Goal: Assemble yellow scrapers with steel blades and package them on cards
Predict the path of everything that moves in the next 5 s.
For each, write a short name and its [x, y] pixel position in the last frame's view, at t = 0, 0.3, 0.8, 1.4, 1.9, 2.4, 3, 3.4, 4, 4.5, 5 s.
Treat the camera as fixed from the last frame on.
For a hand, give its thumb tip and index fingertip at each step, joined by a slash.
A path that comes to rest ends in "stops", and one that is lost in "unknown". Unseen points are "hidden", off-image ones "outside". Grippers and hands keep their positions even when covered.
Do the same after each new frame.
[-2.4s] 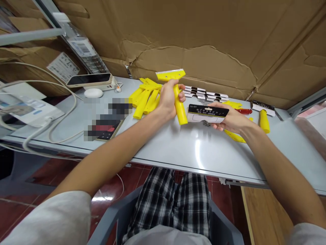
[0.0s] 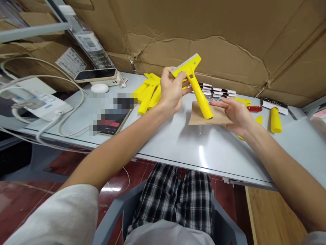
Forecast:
yellow scraper with fitted blade: [197, 88] [200, 87] [207, 105] [218, 118] [214, 118] [217, 116] [197, 137] [197, 135] [196, 134] [196, 134] [197, 142]
black and white packaging card: [210, 114] [207, 105] [211, 98] [215, 99] [213, 92] [205, 93] [203, 117] [203, 118] [198, 117] [198, 117] [191, 121]
left hand: [189, 68]/[177, 63] [195, 71]/[182, 62] [199, 81]/[197, 76] [217, 99]/[212, 88] [206, 95]/[202, 76] [207, 91]/[204, 88] [203, 114]/[207, 108] [200, 114]/[203, 109] [182, 140]/[182, 124] stops
right hand: [218, 101]/[211, 105] [216, 108]/[214, 107] [218, 120]/[205, 100] [213, 105]/[217, 94] [208, 115]/[216, 92] [206, 115]/[207, 98] [207, 122]/[212, 133] [211, 136]/[211, 135] [212, 145]/[212, 130] [207, 135]/[210, 130] [195, 135]/[195, 130]

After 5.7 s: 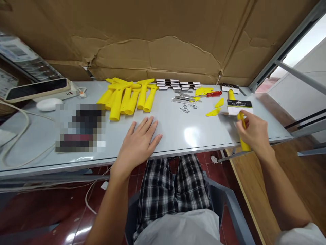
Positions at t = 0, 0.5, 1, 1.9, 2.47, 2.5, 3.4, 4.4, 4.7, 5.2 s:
yellow scraper with fitted blade: [242, 127] [258, 99] [239, 100] [236, 97] stops
black and white packaging card: [239, 108] [264, 81] [237, 90] stops
yellow plastic scraper body: [143, 93] [143, 93] [143, 93] [144, 89] [143, 93] [143, 93] [149, 69] [169, 95] [171, 107] [167, 111]
left hand: [159, 135]/[157, 122] [160, 135]/[156, 123] [160, 135]/[157, 123] [157, 102]/[152, 102] [144, 93]/[144, 94] [143, 93]/[144, 94] [147, 87]/[142, 71] [170, 90]/[174, 98] [176, 104]/[174, 90] [173, 106]/[174, 99]
right hand: [240, 122]/[240, 111] [258, 96]/[262, 85] [238, 93]/[238, 91] [210, 92]/[204, 91] [213, 95]/[208, 95] [213, 95]/[208, 95] [211, 97]/[208, 95] [206, 99]/[204, 96] stops

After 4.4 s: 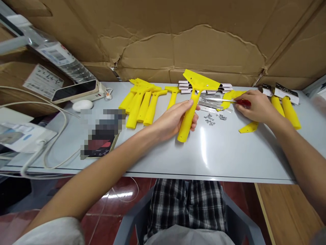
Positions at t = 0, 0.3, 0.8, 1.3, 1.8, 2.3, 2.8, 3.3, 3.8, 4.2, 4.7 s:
yellow plastic scraper body: [193, 103] [194, 119] [188, 125] [188, 126] [189, 126] [189, 126] [189, 126] [188, 126] [189, 126] [188, 126] [186, 124]
red-handled screwdriver: [236, 101] [235, 101] [234, 101] [246, 103] stops
steel scraper blade: hidden hidden hidden hidden [210, 108] [211, 107] [215, 103] [212, 103] [212, 103] [221, 101] [236, 109]
left hand: [197, 99]/[199, 109] [203, 119]/[200, 98] [199, 121]/[199, 109] [200, 114]/[197, 111] [201, 115]/[198, 111] [201, 115]/[198, 111] [202, 116]/[198, 112] [202, 118]/[199, 112] [201, 118]/[199, 114] [201, 117]/[199, 113] [199, 117]/[197, 111]
right hand: [237, 105]/[234, 101] [237, 105]/[234, 101] [237, 105]/[234, 99] [230, 110]/[225, 108] [220, 110]/[220, 108] [223, 110]/[221, 109] [228, 103]/[226, 106] [223, 106]/[227, 110] [222, 106]/[226, 109] [233, 97]/[237, 99] [240, 90]/[234, 90]

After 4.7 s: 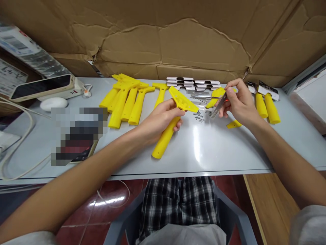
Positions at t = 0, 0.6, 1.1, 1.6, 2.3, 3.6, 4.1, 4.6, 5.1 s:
yellow plastic scraper body: [173, 121] [178, 129] [178, 131] [178, 131] [178, 132] [179, 132] [180, 137] [184, 135] [191, 137]
steel scraper blade: [220, 103] [215, 105] [209, 105] [200, 106] [200, 105] [198, 106] [192, 109] [190, 112] [195, 109]
left hand: [187, 113]/[185, 108] [194, 121]/[192, 118] [196, 123]/[194, 120] [195, 124]/[196, 120] [197, 125]/[196, 120] [198, 128]/[195, 120] [200, 129]/[197, 119] [193, 114]/[192, 118] [188, 106]/[185, 112]
right hand: [226, 87]/[222, 88] [210, 109]/[213, 82] [206, 112]/[210, 108] [204, 118]/[202, 109] [204, 120]/[203, 113] [204, 118]/[201, 113] [199, 123]/[199, 117] [200, 118]/[197, 115] [202, 112]/[199, 109]

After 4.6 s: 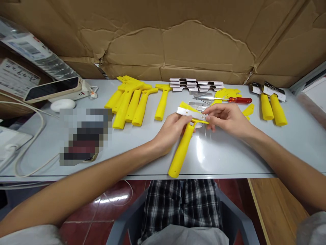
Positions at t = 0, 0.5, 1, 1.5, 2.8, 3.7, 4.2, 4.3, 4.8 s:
yellow plastic scraper body: [186, 137] [193, 138] [195, 140] [195, 139] [202, 141] [202, 142] [201, 144] [201, 144] [199, 144]
steel scraper blade: [193, 114] [196, 111] [197, 111] [196, 109] [198, 111] stops
left hand: [195, 115]/[195, 119] [191, 107]/[187, 113] [189, 106]/[189, 114] [189, 103]/[189, 113] [188, 110]/[184, 102] [187, 115]/[179, 105] [187, 116]/[178, 105] [187, 116]/[178, 106] [186, 112]/[184, 107]
right hand: [203, 119]/[200, 116] [205, 114]/[202, 110] [205, 115]/[204, 112] [206, 111]/[204, 114] [206, 113]/[209, 123] [205, 116]/[206, 127] [205, 118]/[207, 123] [204, 118]/[205, 127] [203, 122]/[207, 125]

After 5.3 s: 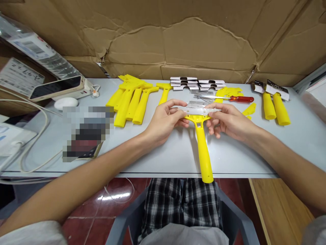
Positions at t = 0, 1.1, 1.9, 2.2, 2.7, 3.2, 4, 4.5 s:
yellow plastic scraper body: [202, 142] [204, 144] [201, 144] [198, 144] [195, 145] [196, 146] [194, 147] [207, 123]
steel scraper blade: [197, 111] [199, 113] [198, 114] [197, 115] [194, 115] [196, 116] [196, 117] [208, 97]
second steel scraper blade: [193, 110] [194, 112] [193, 114] [192, 114] [188, 114] [189, 115] [186, 116] [192, 106]
left hand: [188, 113]/[188, 106] [193, 115]/[191, 115] [192, 116]/[191, 114] [195, 114]/[191, 113] [199, 118]/[189, 125] [199, 119]/[191, 124] [197, 119]/[193, 126] [191, 108]/[188, 109]
right hand: [204, 116]/[203, 113] [204, 114]/[208, 118] [203, 118]/[206, 122] [202, 118]/[203, 122] [200, 116]/[197, 127] [199, 119]/[200, 126] [198, 119]/[200, 131] [215, 102]/[217, 109]

